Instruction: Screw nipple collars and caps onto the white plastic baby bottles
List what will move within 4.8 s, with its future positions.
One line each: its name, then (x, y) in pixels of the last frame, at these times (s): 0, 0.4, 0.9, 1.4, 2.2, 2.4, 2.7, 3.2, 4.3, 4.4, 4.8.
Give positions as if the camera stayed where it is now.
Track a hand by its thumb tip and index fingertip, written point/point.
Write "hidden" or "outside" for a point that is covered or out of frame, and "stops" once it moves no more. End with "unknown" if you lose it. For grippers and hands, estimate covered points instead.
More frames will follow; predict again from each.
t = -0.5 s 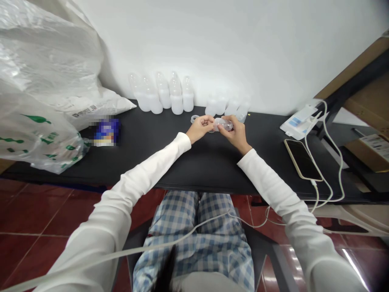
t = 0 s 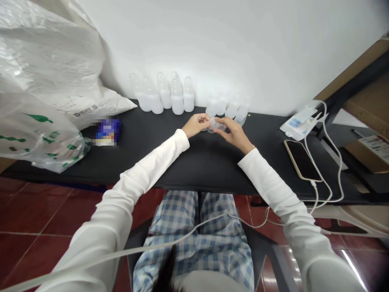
clear dome bottle cap: (220, 126) (220, 124) (221, 125) (221, 124) (219, 121) (216, 123) (219, 123) (219, 122) (241, 118) stops
left hand: (210, 125)/(208, 125) (212, 125)/(209, 125) (216, 118)/(210, 123) (215, 115)/(209, 123) (214, 113)/(209, 119) (213, 114)/(209, 119) (211, 116)/(210, 120) (208, 112)/(205, 119) (208, 112)/(204, 118) (211, 115)/(207, 120) (221, 126)/(213, 124)
right hand: (214, 131)/(212, 120) (222, 128)/(210, 127) (217, 122)/(218, 123) (214, 126)/(215, 119) (215, 126)/(211, 117) (216, 129)/(210, 130) (215, 129)/(214, 121) (220, 126)/(210, 122) (222, 124)/(223, 114) (214, 129)/(215, 120) (218, 127)/(219, 122)

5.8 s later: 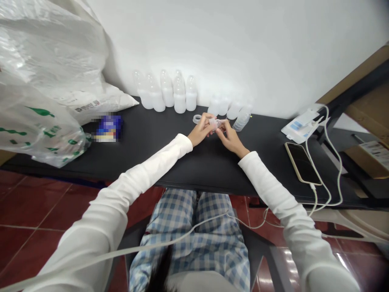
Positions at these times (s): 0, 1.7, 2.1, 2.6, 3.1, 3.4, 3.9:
white plastic baby bottle: (180, 102) (180, 102) (180, 102) (180, 102) (181, 102) (196, 101) (211, 124)
translucent collar ring: (213, 123) (190, 119) (194, 123) stops
clear silicone nipple: (219, 125) (231, 132) stops
clear dome bottle cap: (179, 78) (179, 78) (179, 78) (179, 78) (179, 79) (213, 82) (232, 127)
translucent collar ring: (179, 89) (179, 89) (179, 89) (179, 89) (180, 89) (208, 87) (226, 127)
clear silicone nipple: (179, 82) (179, 82) (179, 82) (179, 82) (180, 82) (212, 83) (231, 127)
left hand: (218, 121)/(213, 119) (194, 116)/(185, 115) (196, 126)/(191, 120) (183, 113)/(174, 102) (187, 113)/(178, 106) (194, 112)/(188, 100) (206, 131)/(209, 117)
right hand: (216, 129)/(216, 126) (229, 133)/(238, 138) (229, 131)/(236, 133) (235, 122)/(237, 130) (230, 123)/(230, 136) (235, 118)/(229, 122) (240, 114)/(227, 125)

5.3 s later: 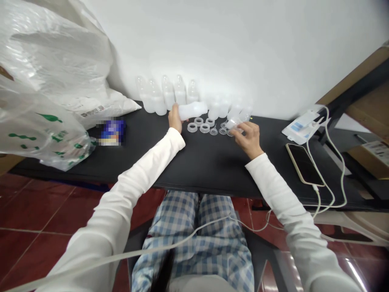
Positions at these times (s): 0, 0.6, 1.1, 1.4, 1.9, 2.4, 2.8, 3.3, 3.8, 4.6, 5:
white plastic baby bottle: hidden (203, 98) (208, 104) (214, 105) stops
clear dome bottle cap: (236, 124) (244, 122) (247, 120) (247, 120) (240, 123) (229, 124) (228, 125) (223, 127) (216, 121) (245, 116) (245, 116)
translucent collar ring: (231, 123) (239, 119) (243, 116) (242, 116) (233, 122) (221, 123) (219, 127) (214, 128) (205, 125) (205, 121) (216, 121)
clear silicone nipple: (235, 124) (243, 122) (246, 119) (245, 120) (238, 123) (227, 124) (226, 126) (220, 128) (209, 124) (211, 122) (219, 124)
right hand: (231, 129)/(229, 131) (235, 124)/(241, 119) (238, 123)/(245, 117) (238, 123)/(244, 117) (231, 123)/(238, 117) (226, 117)/(226, 122) (224, 118)/(224, 125) (215, 126)/(220, 126) (223, 127)/(216, 127) (239, 116)/(245, 104) (217, 129)/(217, 122)

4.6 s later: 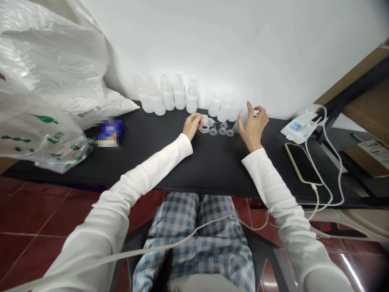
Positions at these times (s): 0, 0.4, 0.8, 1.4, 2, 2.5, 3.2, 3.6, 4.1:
translucent collar ring: (205, 121) (215, 122) (215, 126) (211, 130) (208, 129) (196, 124) (186, 119) stops
clear silicone nipple: (210, 122) (218, 124) (219, 128) (216, 131) (213, 130) (223, 125) (217, 125) stops
left hand: (204, 113)/(202, 120) (215, 121)/(213, 124) (219, 131)/(216, 119) (218, 120)/(210, 127) (217, 119)/(207, 125) unknown
right hand: (238, 116)/(245, 105) (216, 129)/(216, 122) (217, 130)/(218, 125) (215, 130)/(213, 130) (213, 132)/(209, 129) (222, 126)/(220, 124) (219, 125)/(215, 125) (222, 126)/(216, 119) (223, 124)/(218, 120)

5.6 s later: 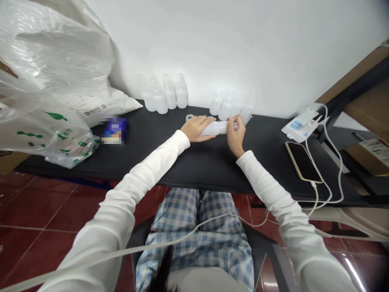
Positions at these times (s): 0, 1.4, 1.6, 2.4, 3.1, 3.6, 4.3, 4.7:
white plastic baby bottle: (211, 128) (195, 133) (195, 133) (203, 113) (208, 102) (218, 103) stops
clear dome bottle cap: (234, 126) (217, 131) (218, 130) (233, 122) (228, 127) (231, 126) (231, 123) (229, 126)
translucent collar with nipple: (226, 127) (211, 131) (211, 131) (227, 118) (220, 125) (222, 123) (223, 122) (221, 126)
right hand: (230, 117)/(227, 124) (211, 135)/(211, 131) (208, 138)/(211, 125) (224, 123)/(231, 117) (220, 130)/(224, 121) (221, 127)/(227, 120) (223, 122)/(229, 120) (223, 121)/(227, 125)

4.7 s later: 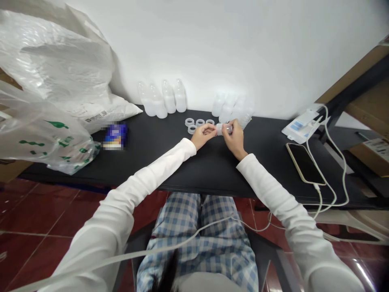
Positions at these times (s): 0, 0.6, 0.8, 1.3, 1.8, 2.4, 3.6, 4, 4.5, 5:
clear dome bottle cap: (228, 129) (223, 129) (223, 129) (222, 128) (222, 129) (223, 128) (219, 130) (220, 130) (224, 126) (219, 122)
translucent collar with nipple: (219, 129) (214, 129) (214, 129) (213, 126) (214, 127) (216, 126) (210, 128) (212, 128) (215, 123) (207, 124)
left hand: (220, 131)/(215, 130) (212, 129)/(208, 129) (211, 129)/(208, 128) (211, 131)/(208, 127) (208, 133)/(209, 128) (208, 131)/(210, 130) (207, 128)/(204, 129) (209, 126)/(206, 127) (214, 125)/(210, 126) (205, 112)/(205, 122)
right hand: (222, 124)/(227, 128) (216, 127)/(221, 129) (215, 128)/(220, 129) (214, 131)/(219, 127) (215, 131)/(222, 127) (220, 126)/(223, 127) (213, 135)/(214, 129) (217, 133)/(215, 129) (216, 130)/(219, 121) (221, 129)/(218, 120)

